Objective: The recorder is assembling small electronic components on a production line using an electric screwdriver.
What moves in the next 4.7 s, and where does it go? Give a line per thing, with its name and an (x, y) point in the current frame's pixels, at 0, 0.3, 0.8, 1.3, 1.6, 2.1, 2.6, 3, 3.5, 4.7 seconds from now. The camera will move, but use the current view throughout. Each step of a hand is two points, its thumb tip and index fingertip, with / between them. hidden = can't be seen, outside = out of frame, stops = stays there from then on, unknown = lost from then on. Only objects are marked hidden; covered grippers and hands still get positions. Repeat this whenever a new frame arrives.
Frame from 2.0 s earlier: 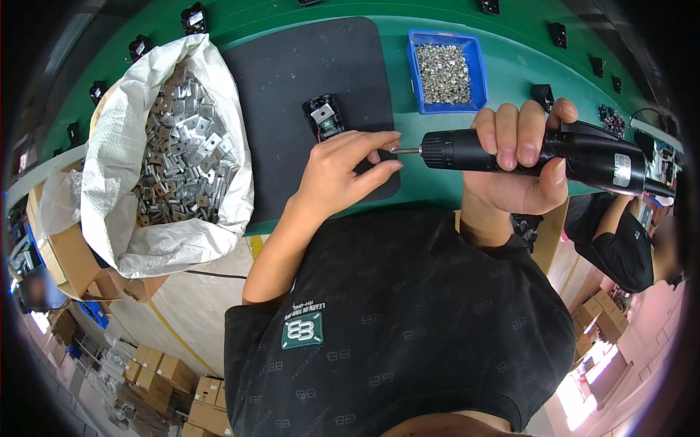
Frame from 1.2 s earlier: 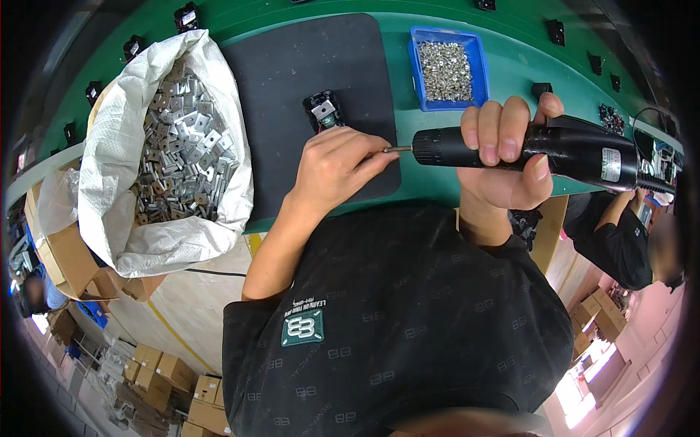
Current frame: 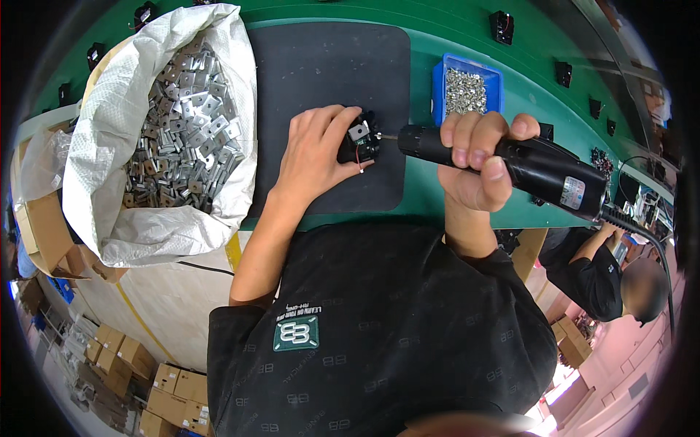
black electric screwdriver: (512, 161) (486, 145) (473, 141) (469, 133) (585, 198) (539, 189) (534, 175) (538, 174) (576, 175) (569, 159)
black plastic housing with circuit board: (360, 137) (360, 137) (360, 137) (359, 131) (353, 97) outside outside stops
black plastic housing with circuit board: (501, 26) (501, 26) (501, 26) (501, 26) (501, 26) (501, 26) (481, 14) (452, 7) (344, 136) (349, 129)
left hand: (361, 162)/(357, 111) (363, 163)/(360, 110) (362, 162)/(362, 109) (362, 156)/(363, 104) (355, 120)/(345, 68) (398, 17)/outside (463, 25)/(470, 8) (439, 30)/(438, 12) (350, 163)/(345, 152) (357, 161)/(340, 111)
right hand: (490, 166)/(520, 123) (446, 139)/(480, 104) (428, 138)/(463, 108) (422, 151)/(448, 80) (565, 207)/(599, 157) (511, 173)/(536, 158) (504, 166)/(527, 146) (508, 163)/(530, 144) (578, 161)/(594, 145) (586, 165)/(596, 139)

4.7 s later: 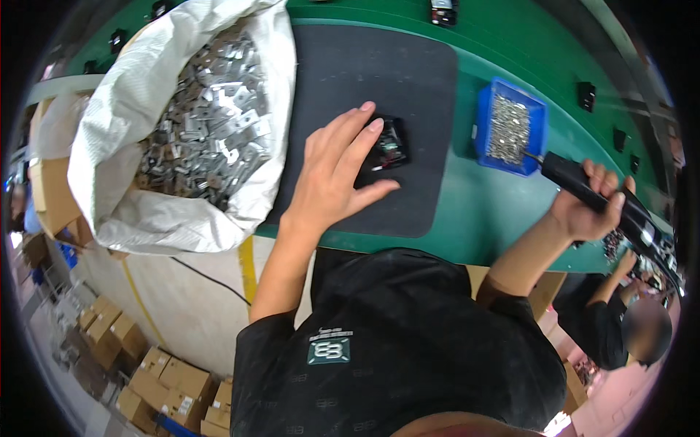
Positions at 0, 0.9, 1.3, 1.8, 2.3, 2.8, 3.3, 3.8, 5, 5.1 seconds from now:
black electric screwdriver: (602, 198) (602, 199) (595, 201) (594, 198) (599, 202) (605, 217) (599, 225) (593, 224) (572, 198) (572, 198)
small metal plate with hole: hidden (293, 121) (382, 141) (382, 123) (388, 130) stops
small silver screw: hidden hidden hidden hidden hidden hidden (495, 175) (485, 181) (456, 182) (455, 182)
left hand: (388, 180)/(379, 122) (285, 134)/(275, 128) (375, 150)/(366, 139) (379, 134)/(375, 116) (358, 112)/(366, 91) (487, 177)/(503, 155) (470, 184)/(489, 167) (462, 189)/(484, 168) (448, 195)/(451, 175) (446, 196)/(451, 175)
right hand: (617, 204)/(628, 178) (617, 218)/(631, 185) (611, 223)/(626, 189) (610, 222)/(626, 183) (618, 231)/(633, 193) (624, 260)/(644, 214) (621, 282)/(649, 223) (615, 281)/(646, 221) (602, 242)/(614, 179) (601, 240)/(613, 177)

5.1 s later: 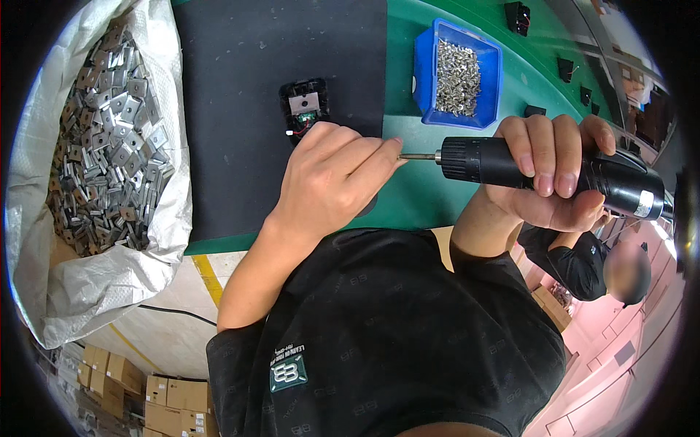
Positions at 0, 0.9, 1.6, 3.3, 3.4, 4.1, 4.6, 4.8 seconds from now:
black electric screwdriver: (556, 170) (499, 136) (456, 116) (573, 223) (575, 219) (560, 264) (570, 143) (567, 118)
black plastic housing with circuit board: (305, 107) (316, 124) (315, 129) hidden hidden hidden outside outside
black plastic housing with circuit board: (517, 16) (517, 16) (517, 16) (517, 16) (517, 16) outside (320, 129) (343, 130)
small metal plate with hole: (304, 103) (316, 116) (319, 119) hidden hidden hidden hidden hidden
small silver screw: (399, 156) (306, 114) hidden hidden hidden hidden hidden hidden
left hand: (389, 166)/(392, 143) (323, 155)/(315, 87) (326, 156)/(321, 92) outside outside outside (324, 162)/(326, 140) (339, 170)/(345, 156)
right hand: (592, 223)/(609, 152) (518, 197)/(554, 99) (465, 180)/(496, 72) (549, 253)/(582, 212) (559, 249)/(586, 211) (558, 289)/(584, 250) (594, 154)/(608, 120) (575, 108)/(589, 81)

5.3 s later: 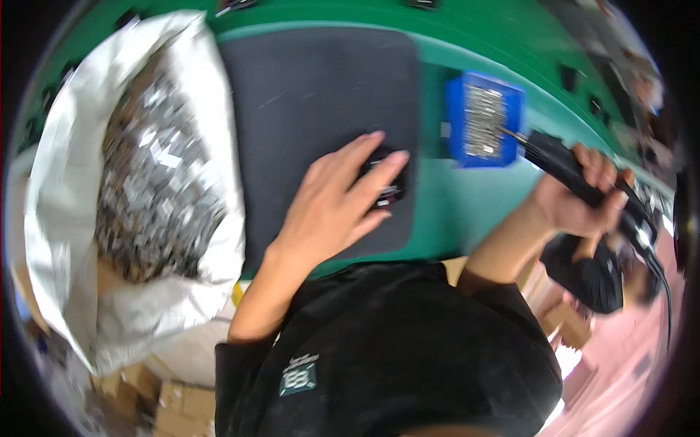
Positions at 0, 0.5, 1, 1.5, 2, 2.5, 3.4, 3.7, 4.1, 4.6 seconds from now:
black electric screwdriver: (591, 186) (584, 196) (577, 204) (580, 209) (582, 210) (578, 210) (576, 236) (570, 251) (570, 256) (565, 251)
black plastic housing with circuit board: (383, 178) (398, 170) stops
small metal plate with hole: hidden hidden hidden (208, 194) (318, 180) (381, 182) (395, 160) stops
small silver screw: hidden hidden hidden hidden hidden hidden (468, 198) (466, 211) (461, 219) (454, 219)
left hand: (378, 216)/(391, 157) (201, 198)/(191, 188) (206, 195)/(195, 187) (217, 196)/(201, 194) (309, 190)/(304, 179) (372, 189)/(366, 177) (429, 218)/(422, 193) (442, 214)/(444, 200) (435, 216)/(437, 208) (435, 221)/(438, 204)
right hand: (617, 202)/(628, 177) (605, 215)/(615, 193) (601, 228)/(612, 202) (601, 236)/(614, 208) (599, 231)/(614, 201) (597, 235)/(611, 203) (600, 287)/(624, 240) (592, 306)/(622, 255) (585, 309)/(617, 256) (583, 306)/(612, 258)

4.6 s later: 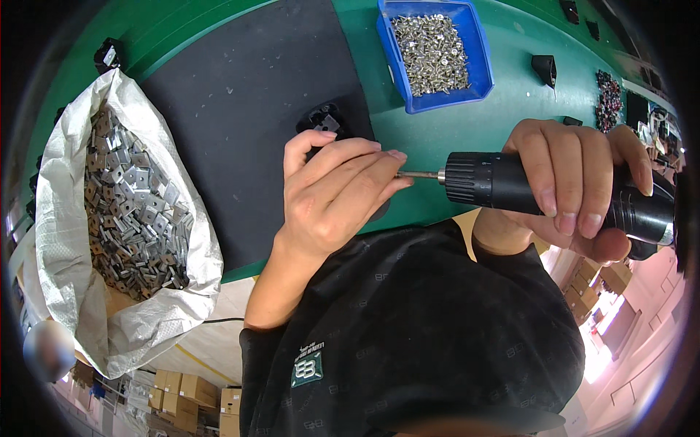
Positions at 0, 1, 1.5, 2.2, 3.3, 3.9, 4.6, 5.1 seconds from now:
black electric screwdriver: (569, 192) (521, 163) (477, 147) (468, 152) (457, 170) (464, 177) (571, 153) (574, 151)
black plastic housing with circuit board: (325, 125) (334, 136) (337, 147) (337, 147) (335, 147) (339, 144) outside outside
small metal plate with hole: (327, 125) (330, 126) (332, 137) (334, 137) (335, 137) (340, 135) outside outside
small silver screw: (397, 175) (345, 138) hidden hidden hidden hidden hidden hidden
left hand: (399, 180)/(393, 160) (343, 168)/(316, 101) (344, 168)/(325, 111) (345, 170)/(326, 110) (343, 171)/(329, 111) (344, 169)/(330, 110) outside outside
right hand: (606, 276)/(642, 197) (545, 235)/(588, 147) (487, 217)/(524, 126) (467, 224)/(515, 137) (445, 235)/(494, 173) (447, 258)/(505, 216) (535, 151)/(562, 110) (539, 168)/(564, 117)

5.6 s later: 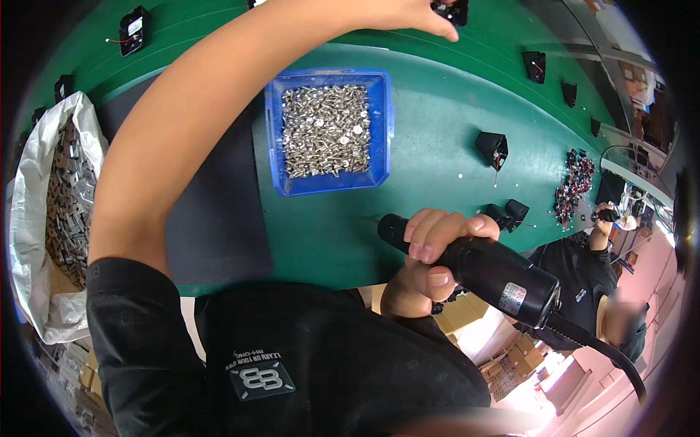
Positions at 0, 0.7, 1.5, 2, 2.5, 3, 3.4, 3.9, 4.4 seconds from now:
black electric screwdriver: (472, 262) (508, 261) (509, 222) (505, 214) (490, 221) (483, 235) (475, 238) (466, 267) (441, 323)
black plastic housing with circuit board: (451, 10) (182, 174) (176, 177) (176, 177) (176, 177) (176, 177) (176, 175) (171, 184) (171, 184)
small metal plate with hole: hidden hidden hidden hidden (106, 208) (176, 184) (176, 170) (175, 176) (175, 176)
small silver screw: hidden hidden hidden hidden hidden hidden hidden (320, 182) (284, 227)
left hand: (448, 29)/outside (209, 193)/(189, 185) (115, 223)/(97, 209) (119, 229)/(107, 221) (111, 214)/(104, 214) (180, 191)/(166, 186) (182, 169)/(169, 144) (173, 184)/(159, 144) (286, 240)/(274, 211)
right hand: (434, 283)/(480, 217) (526, 305)/(572, 243) (544, 250)/(576, 219) (546, 246)/(568, 209) (529, 264)/(559, 213) (511, 281)/(551, 224) (504, 285)/(552, 226) (497, 334)/(562, 272) (460, 422)/(542, 373)

